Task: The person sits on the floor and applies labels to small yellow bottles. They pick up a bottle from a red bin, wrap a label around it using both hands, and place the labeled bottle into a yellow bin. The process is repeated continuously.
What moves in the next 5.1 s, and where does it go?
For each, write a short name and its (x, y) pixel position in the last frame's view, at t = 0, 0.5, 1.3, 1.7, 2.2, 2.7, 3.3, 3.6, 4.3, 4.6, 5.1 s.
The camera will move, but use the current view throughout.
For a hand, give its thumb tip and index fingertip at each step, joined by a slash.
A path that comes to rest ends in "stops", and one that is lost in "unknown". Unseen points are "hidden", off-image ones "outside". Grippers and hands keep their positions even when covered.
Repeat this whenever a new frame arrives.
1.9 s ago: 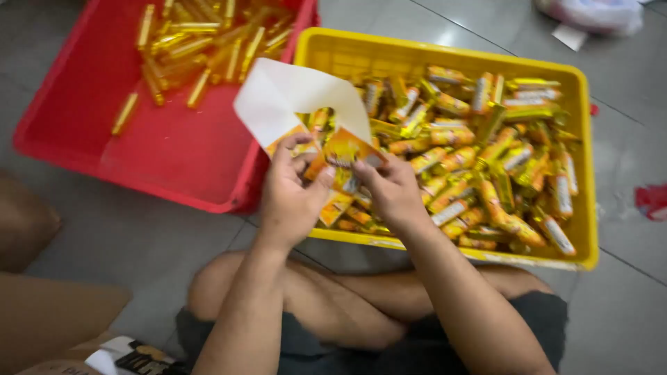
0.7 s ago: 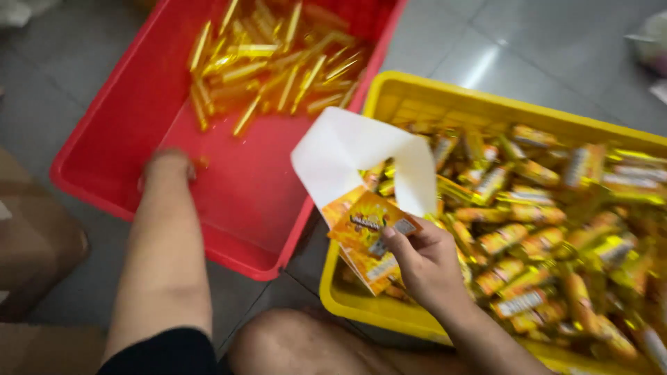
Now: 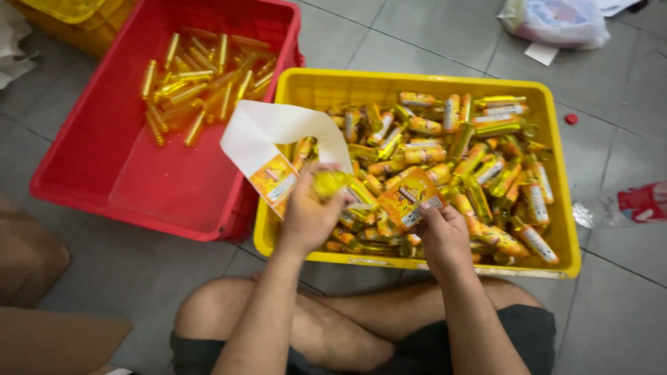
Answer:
orange Passion label: (412, 198) (417, 202) (406, 206) (413, 211) (410, 216) (407, 215) (407, 216) (407, 218) (400, 214) (401, 215) (396, 219)
small yellow bottle: (330, 184) (376, 182) (381, 177) (381, 183) (393, 183) (396, 184) (402, 183) (403, 185) stops
left hand: (345, 198)/(336, 169) (365, 212)/(357, 179) (368, 194)/(364, 175) (360, 194)/(371, 175) (374, 194)/(384, 181) (379, 198)/(392, 183) (384, 201)/(399, 181) (381, 205)/(399, 185) (376, 199)/(398, 185) (400, 240)/(401, 197) (385, 197)/(405, 194)

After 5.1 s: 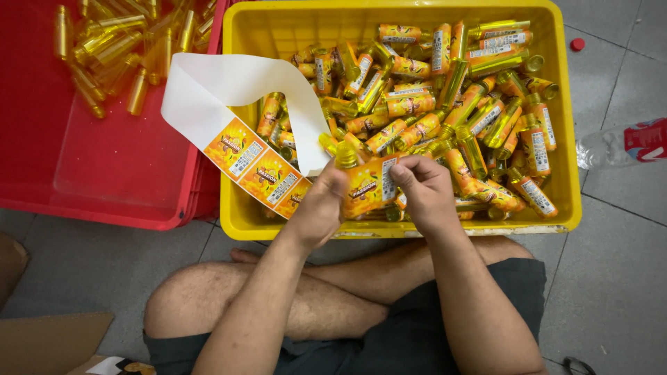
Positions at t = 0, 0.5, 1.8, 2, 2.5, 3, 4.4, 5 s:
white label backing strip: (204, 104) (204, 104) (204, 104) (204, 104) (204, 104) (204, 104) (312, 133) (316, 128)
orange Passion label: (371, 185) (381, 186) (373, 185) (373, 180) (363, 181) (385, 144) hidden (402, 191)
orange Passion label: hidden hidden hidden hidden hidden hidden (345, 168) (449, 133)
small yellow bottle: (353, 177) (373, 180) (373, 177) (370, 172) (363, 174) (385, 138) hidden (404, 189)
left hand: (351, 165)/(377, 157) (371, 214)/(374, 162) (365, 189)/(376, 166) (358, 183)/(364, 164) (377, 192)/(370, 170) (268, 142)/(209, 132) (353, 214)/(355, 189) (304, 171)/(294, 165)
right hand: (396, 166)/(393, 173) (405, 163)/(401, 173) (393, 162)/(385, 178) (386, 164)/(383, 173) (374, 178)/(359, 165) (384, 160)/(376, 153) (351, 183)/(348, 172) (480, 134)/(455, 139)

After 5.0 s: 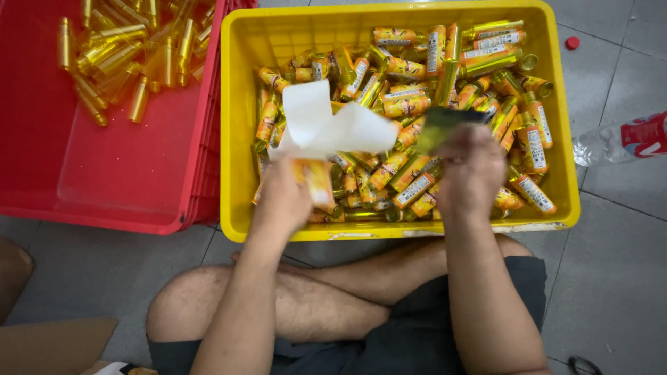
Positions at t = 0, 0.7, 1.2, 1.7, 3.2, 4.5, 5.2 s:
white label backing strip: (318, 130) (261, 124) stops
orange Passion label: (450, 129) (176, 173) (92, 95) (190, 109) (385, 235) (389, 250) (388, 262)
small yellow bottle: (140, 99) (140, 99) (140, 99) (116, 87) (348, 223) (361, 236) (366, 258)
left hand: (308, 173)/(297, 168) (168, 188)/(128, 166) (138, 126)/(131, 116) (128, 113)/(108, 96) (345, 222)/(373, 184) (356, 245)/(389, 207) (372, 274)/(392, 240)
right hand: (481, 128)/(456, 135) (195, 177)/(211, 184) (107, 93)/(119, 94) (213, 121)/(215, 111) (392, 212)/(392, 226) (397, 218)/(392, 229) (413, 222)/(409, 235)

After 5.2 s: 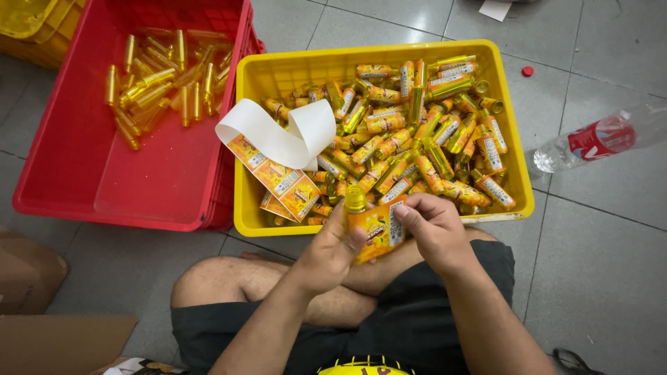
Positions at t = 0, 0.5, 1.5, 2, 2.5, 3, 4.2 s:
white label backing strip: (276, 144) (276, 144) (276, 144) (276, 144) (278, 151) (284, 147) (305, 145)
orange Passion label: (376, 229) (376, 238) (375, 236) (347, 221) (380, 163) (366, 176) (366, 176)
small yellow bottle: (357, 221) (363, 230) (370, 228) (340, 219) (376, 157) (368, 174) (368, 174)
left hand: (363, 233)/(379, 212) (371, 261)/(380, 223) (370, 250)/(372, 217) (352, 224)/(347, 206) (297, 198)/(258, 184) (284, 177)/(276, 168) (321, 199)/(312, 188)
right hand: (399, 209)/(397, 221) (402, 218)/(402, 232) (383, 223)/(382, 229) (353, 245)/(358, 206) (370, 192)/(403, 160) (322, 212)/(321, 196) (409, 125)/(402, 130)

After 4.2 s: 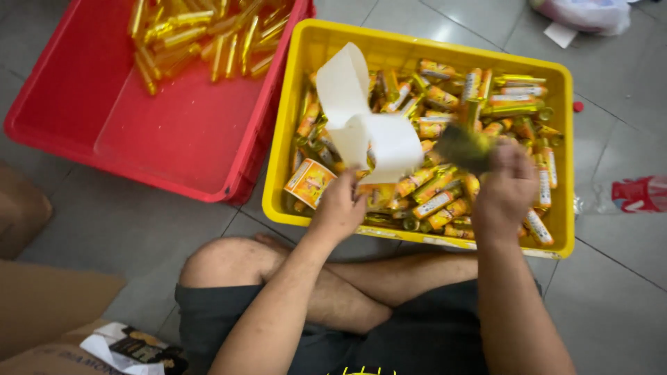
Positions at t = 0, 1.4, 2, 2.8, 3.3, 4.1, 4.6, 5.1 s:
white label backing strip: (360, 135) (339, 125) stops
orange Passion label: (466, 148) (220, 24) (241, 30) (419, 196) (410, 197) (413, 192) (427, 204) (424, 221)
small yellow bottle: (217, 58) (215, 58) (197, 47) (392, 178) (389, 180) (395, 169) (403, 164) (405, 191)
left hand: (370, 198)/(360, 184) (227, 80)/(216, 73) (209, 57)/(198, 44) (382, 175)/(381, 151) (386, 183)/(384, 157) (388, 178)/(384, 150) (401, 176)/(389, 144) (394, 192)/(400, 167)
right hand: (504, 148)/(494, 150) (231, 27)/(230, 35) (255, 29)/(251, 35) (435, 193)/(434, 198) (424, 192)/(421, 198) (417, 201)/(424, 202) (433, 211)/(435, 206) (432, 209)/(436, 219)

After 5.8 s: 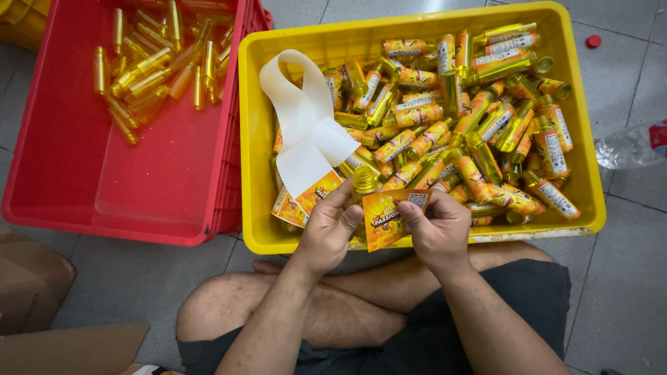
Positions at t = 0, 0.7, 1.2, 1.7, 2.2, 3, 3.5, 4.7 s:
small yellow bottle: (366, 198) (367, 205) (368, 205) (364, 210) (364, 206) (359, 198) (372, 219) (380, 221)
left hand: (360, 206)/(369, 169) (360, 214)/(376, 176) (388, 256)/(374, 179) (344, 211)/(379, 202) (385, 215)/(385, 194) (369, 215)/(380, 179) (378, 243)/(381, 198) (375, 231)/(385, 205)
right hand: (404, 206)/(409, 212) (400, 209)/(404, 212) (414, 195)/(411, 219) (408, 200)/(405, 221) (411, 200)/(410, 217) (407, 196)/(410, 216) (409, 195)/(406, 220) (401, 193)/(401, 223)

